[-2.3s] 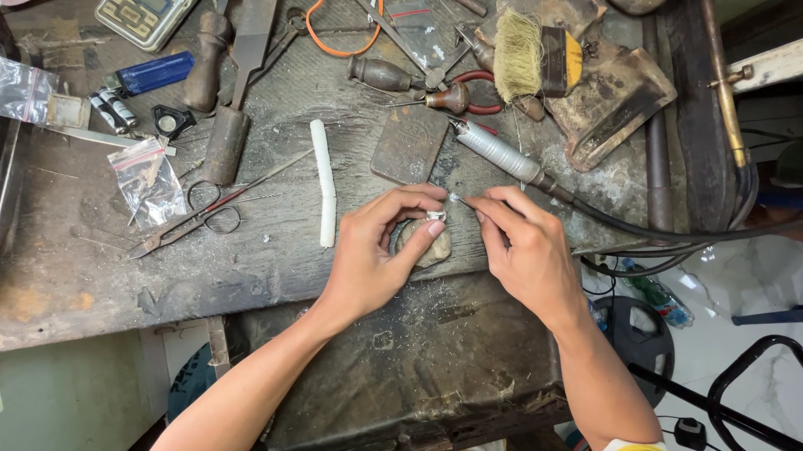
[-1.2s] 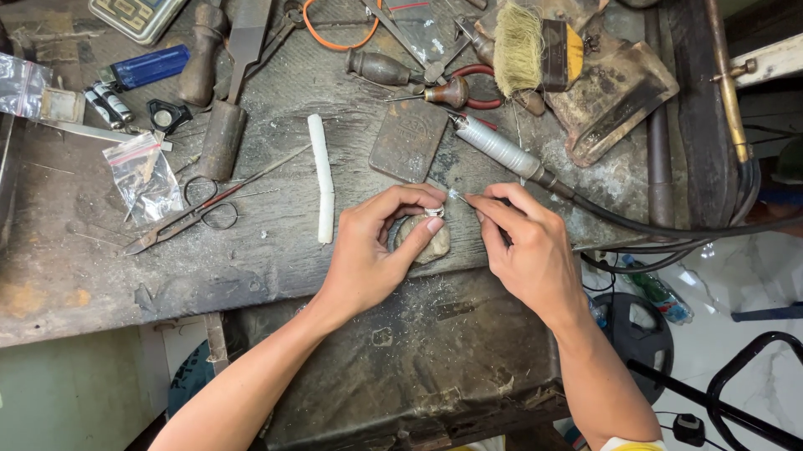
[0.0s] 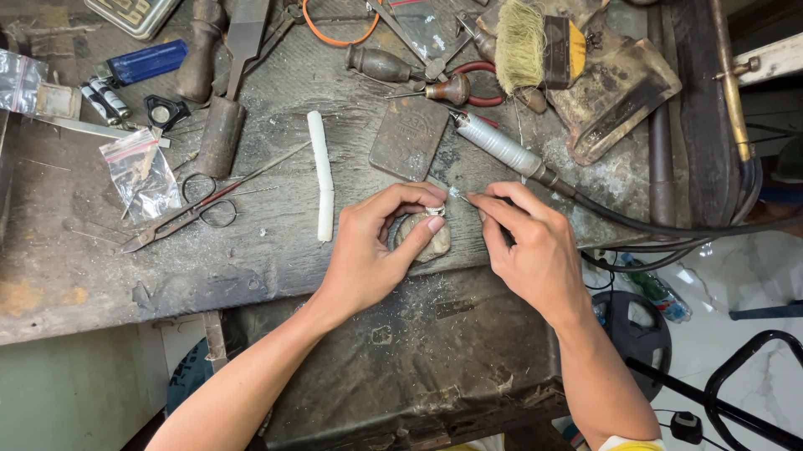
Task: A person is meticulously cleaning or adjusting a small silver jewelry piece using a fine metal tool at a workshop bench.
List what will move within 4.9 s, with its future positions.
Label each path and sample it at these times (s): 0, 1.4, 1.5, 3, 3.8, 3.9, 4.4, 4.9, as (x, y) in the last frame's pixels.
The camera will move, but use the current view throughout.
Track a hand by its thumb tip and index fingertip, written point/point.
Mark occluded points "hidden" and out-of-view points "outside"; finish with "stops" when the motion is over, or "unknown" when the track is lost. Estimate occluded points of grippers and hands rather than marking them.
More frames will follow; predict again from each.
small silver ring: (435, 210) (450, 222) stops
fine metal tool: (464, 197) (476, 222) (471, 224) (459, 224) stops
left hand: (441, 218)/(439, 206) (453, 230)/(462, 214) (453, 231)/(462, 213) (459, 229)/(458, 220) stops
right hand: (487, 208)/(469, 200) (500, 232)/(479, 225) (496, 234)/(475, 227) (487, 232)/(460, 227) (486, 245)/(460, 237) (485, 245)/(460, 236) (489, 241)/(459, 234) (483, 253)/(454, 230)

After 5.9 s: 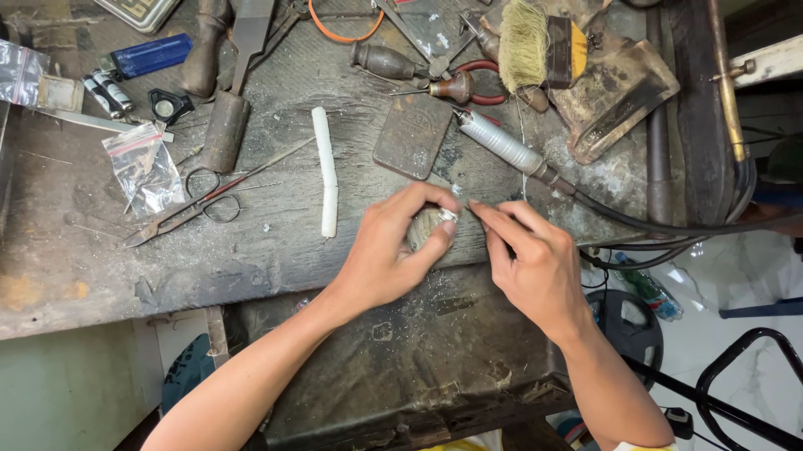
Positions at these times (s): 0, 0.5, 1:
small silver ring: (448, 215) (418, 188) (419, 190)
fine metal tool: (468, 208) (464, 191) hidden
left hand: (448, 224)/(459, 204) (422, 198)/(422, 180) (424, 199)/(421, 181)
right hand: (494, 219)/(471, 212) (488, 210)/(469, 197) (472, 224)/(457, 207)

